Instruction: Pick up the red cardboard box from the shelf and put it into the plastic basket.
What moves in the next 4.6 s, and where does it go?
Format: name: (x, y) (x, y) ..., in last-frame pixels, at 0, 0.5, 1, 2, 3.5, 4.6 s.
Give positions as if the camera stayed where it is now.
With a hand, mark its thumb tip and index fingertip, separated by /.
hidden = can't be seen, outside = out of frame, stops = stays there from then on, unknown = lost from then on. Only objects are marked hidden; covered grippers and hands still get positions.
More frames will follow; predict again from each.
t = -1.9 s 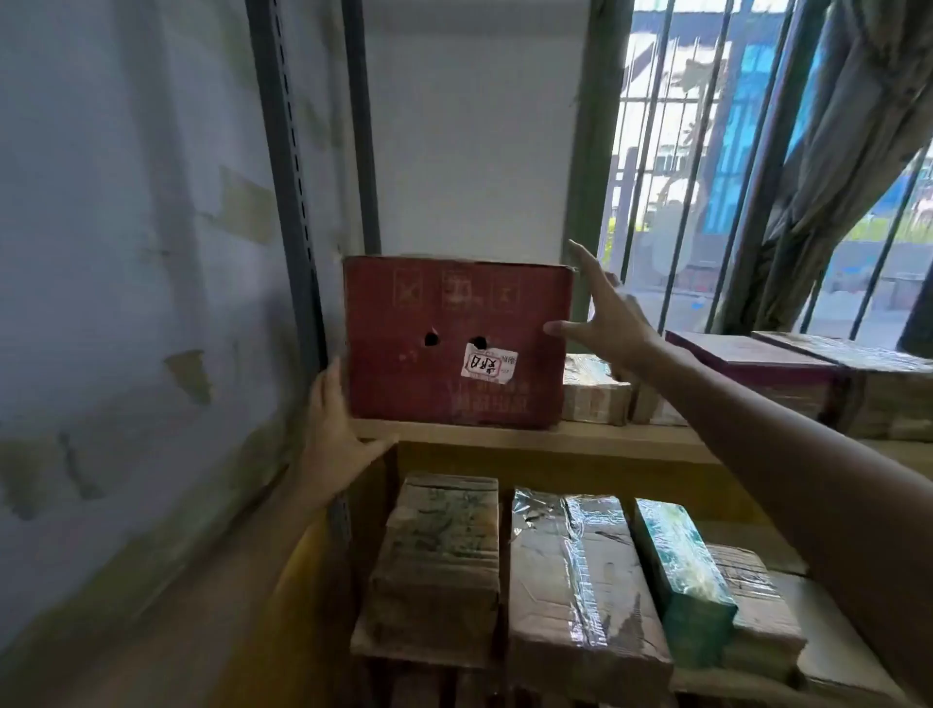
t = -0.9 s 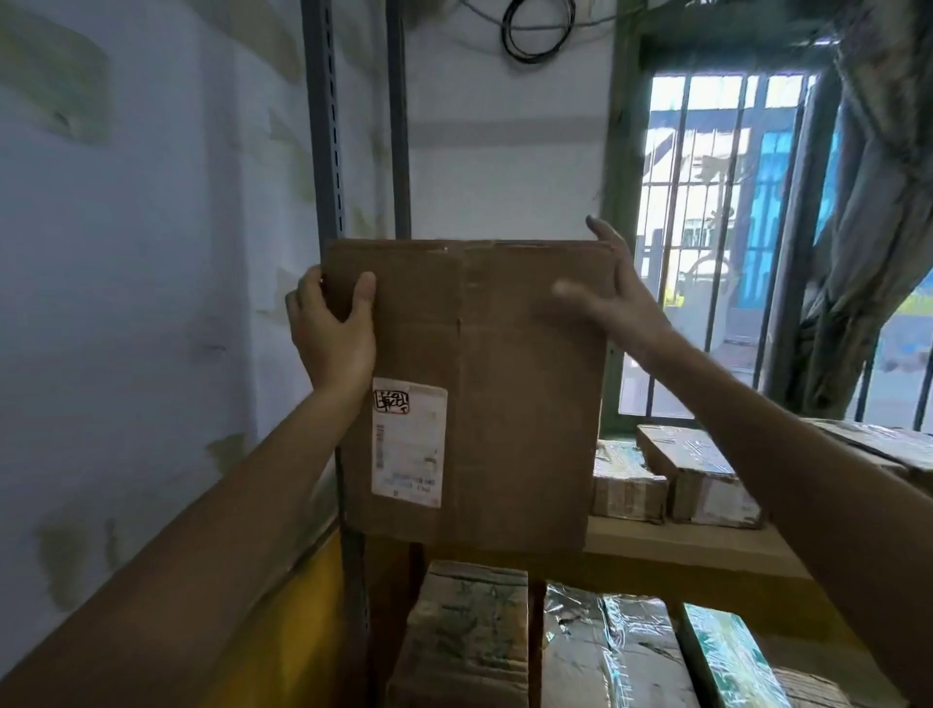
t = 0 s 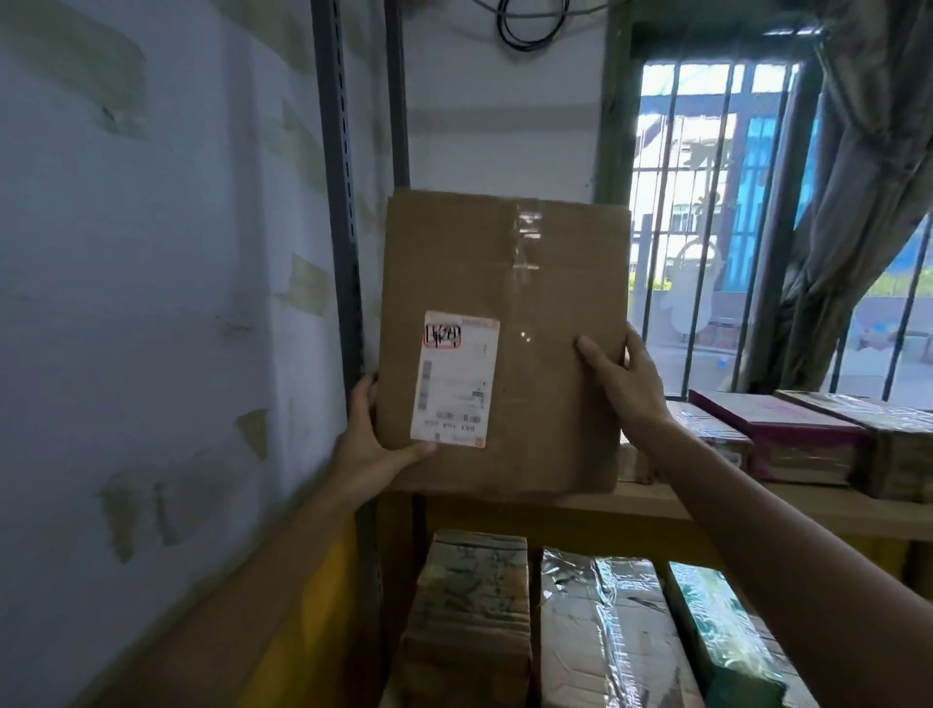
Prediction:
large red and brown cardboard box: (503, 345) (775, 201) outside outside outside outside
left hand: (440, 442)/(383, 368) (650, 376)/(552, 245) outside outside outside outside
right hand: (577, 339)/(602, 318) (901, 250)/outside unknown

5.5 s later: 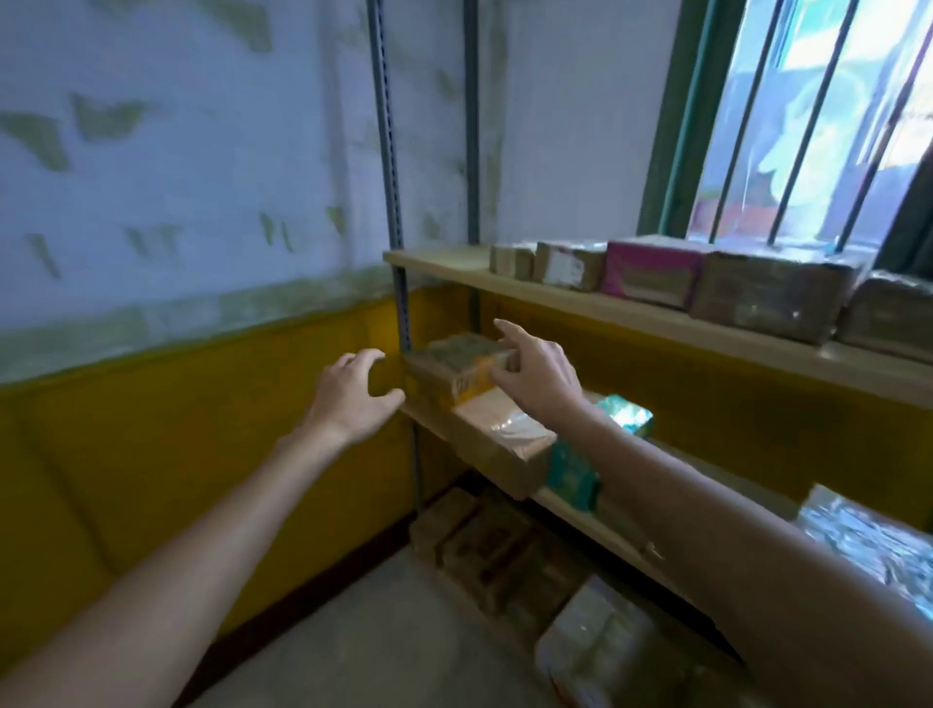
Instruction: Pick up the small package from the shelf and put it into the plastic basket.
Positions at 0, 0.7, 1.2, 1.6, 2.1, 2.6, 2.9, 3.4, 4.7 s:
small tape-wrapped package: (512, 260) (512, 260) (512, 260) (509, 247) (493, 227) (477, 202) (475, 205) (524, 200) outside
left hand: (402, 385)/(382, 350) (365, 250)/(354, 217) (452, 231)/(450, 206) (489, 262)/(504, 237) (479, 251)/(488, 207) (469, 217)/(467, 176) (467, 208)/(471, 180) (517, 167)/(526, 148) outside
right hand: (488, 364)/(498, 313) (436, 243)/(445, 206) (504, 212)/(514, 186) (505, 248)/(521, 245) (493, 218)/(497, 219) (487, 198)/(500, 173) (486, 202)/(509, 163) (527, 198)/(552, 180) outside

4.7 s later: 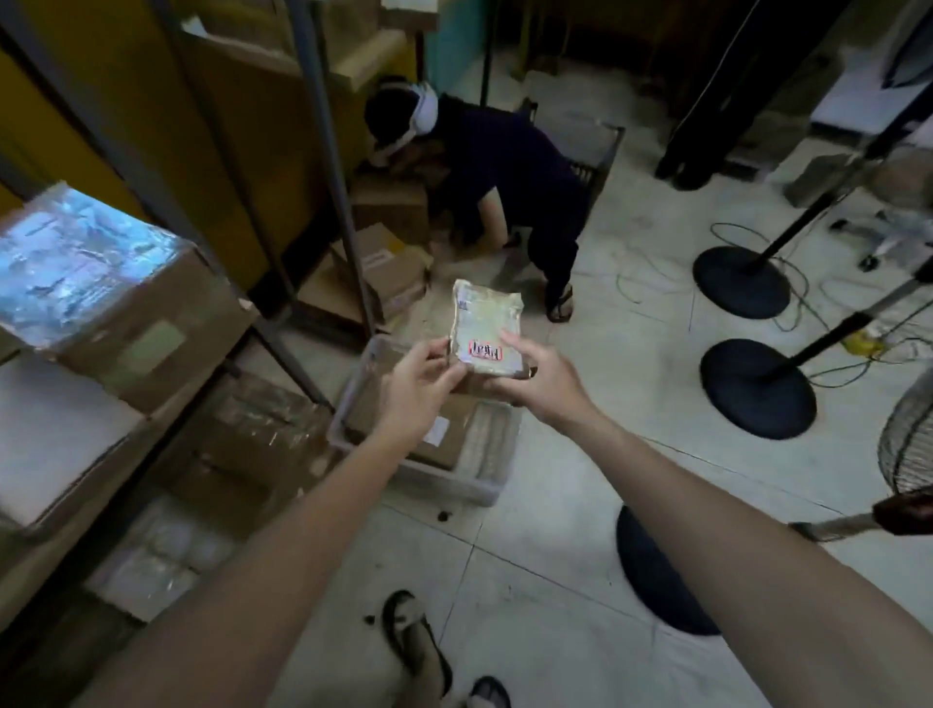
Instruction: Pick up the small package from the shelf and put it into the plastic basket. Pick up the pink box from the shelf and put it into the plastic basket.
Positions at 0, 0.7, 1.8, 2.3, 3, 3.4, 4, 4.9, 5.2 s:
small tape-wrapped package: (487, 336) (490, 409) stops
left hand: (462, 367)/(454, 344) (458, 433)/(458, 410) (462, 454)/(473, 421) (462, 417)/(455, 389) (290, 177)/(238, 129) unknown
right hand: (481, 387)/(497, 333) (488, 429)/(499, 406) (496, 433)/(499, 418) (485, 395)/(501, 386) (272, 77)/(271, 7) unknown

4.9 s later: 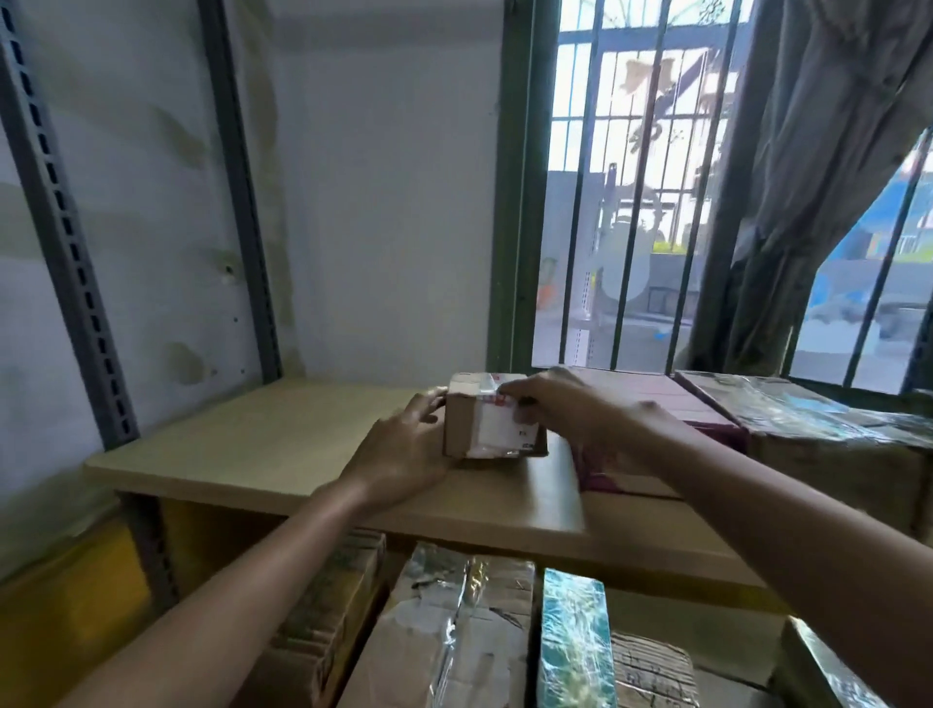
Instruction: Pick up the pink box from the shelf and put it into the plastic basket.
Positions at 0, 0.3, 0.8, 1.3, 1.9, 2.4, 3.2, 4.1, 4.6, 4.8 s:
brown parcel with red-printed tape: (496, 416) (459, 368) (440, 365) (537, 330) outside hidden outside outside outside outside
left hand: (461, 456)/(448, 381) (433, 407)/(406, 321) (404, 338)/(411, 309) (496, 368)/(479, 304) outside outside outside outside outside outside
right hand: (517, 405)/(500, 400) (485, 326)/(467, 328) (455, 323)/(471, 282) (560, 281)/(585, 263) outside unknown

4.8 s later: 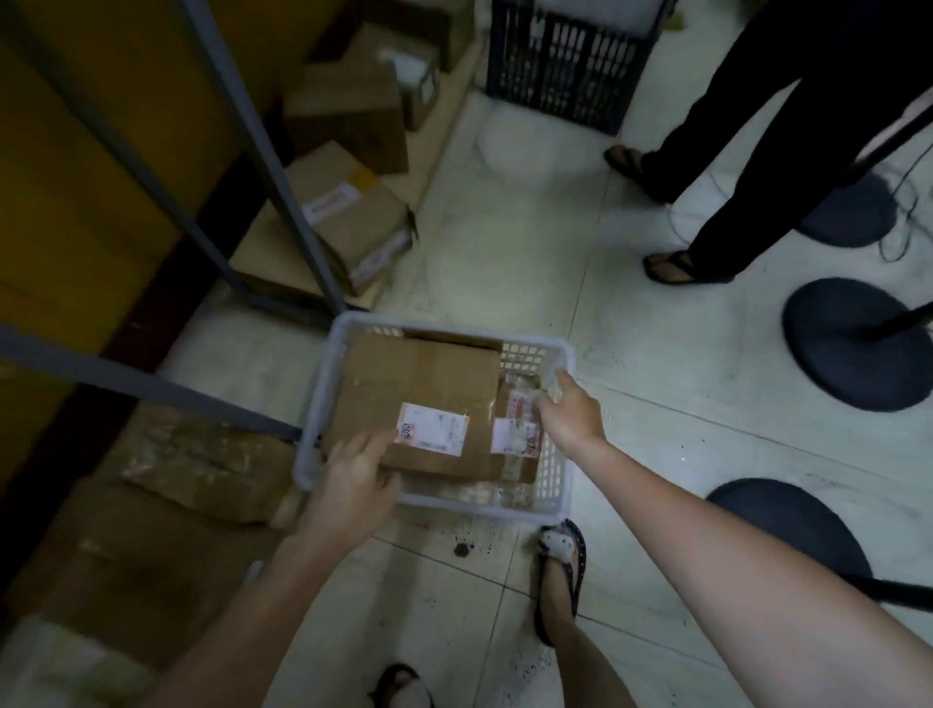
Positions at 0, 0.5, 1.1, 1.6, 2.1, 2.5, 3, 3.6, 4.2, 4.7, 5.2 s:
pink box: hidden hidden hidden hidden hidden hidden hidden hidden hidden (220, 392) (426, 450)

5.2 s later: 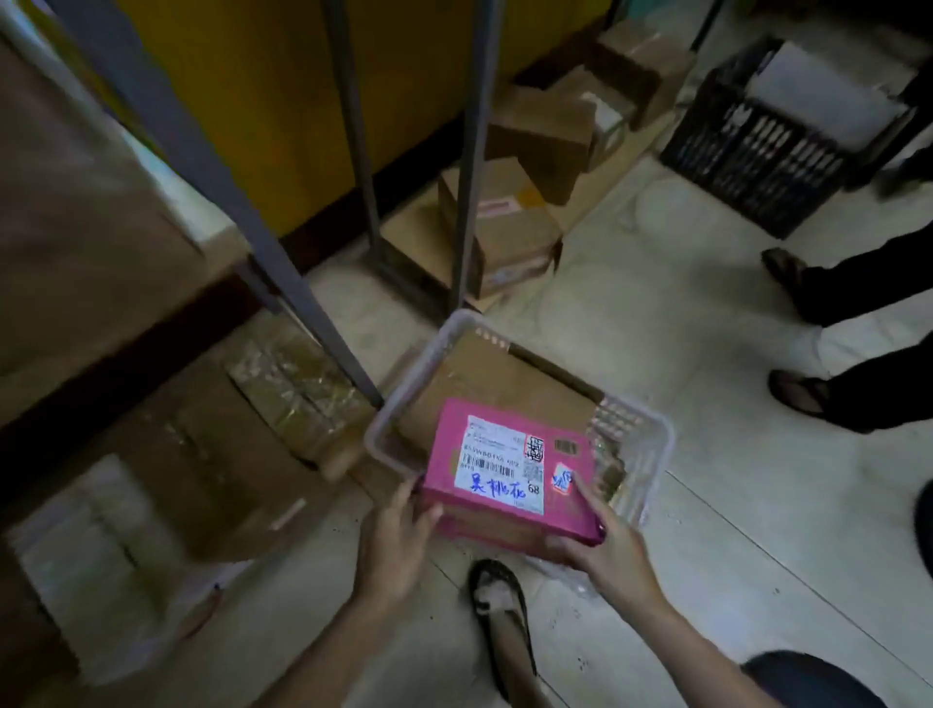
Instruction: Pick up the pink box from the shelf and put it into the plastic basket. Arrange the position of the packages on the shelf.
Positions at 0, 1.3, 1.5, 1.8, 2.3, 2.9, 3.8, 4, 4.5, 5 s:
pink box: (513, 474) (489, 361) (499, 376) (499, 376) hidden hidden hidden hidden hidden hidden
left hand: (440, 507)/(434, 472) (450, 448)/(432, 422) (440, 459)/(410, 415) unknown
right hand: (544, 546)/(570, 471) (511, 392)/(534, 343) (521, 375)/(544, 305) unknown

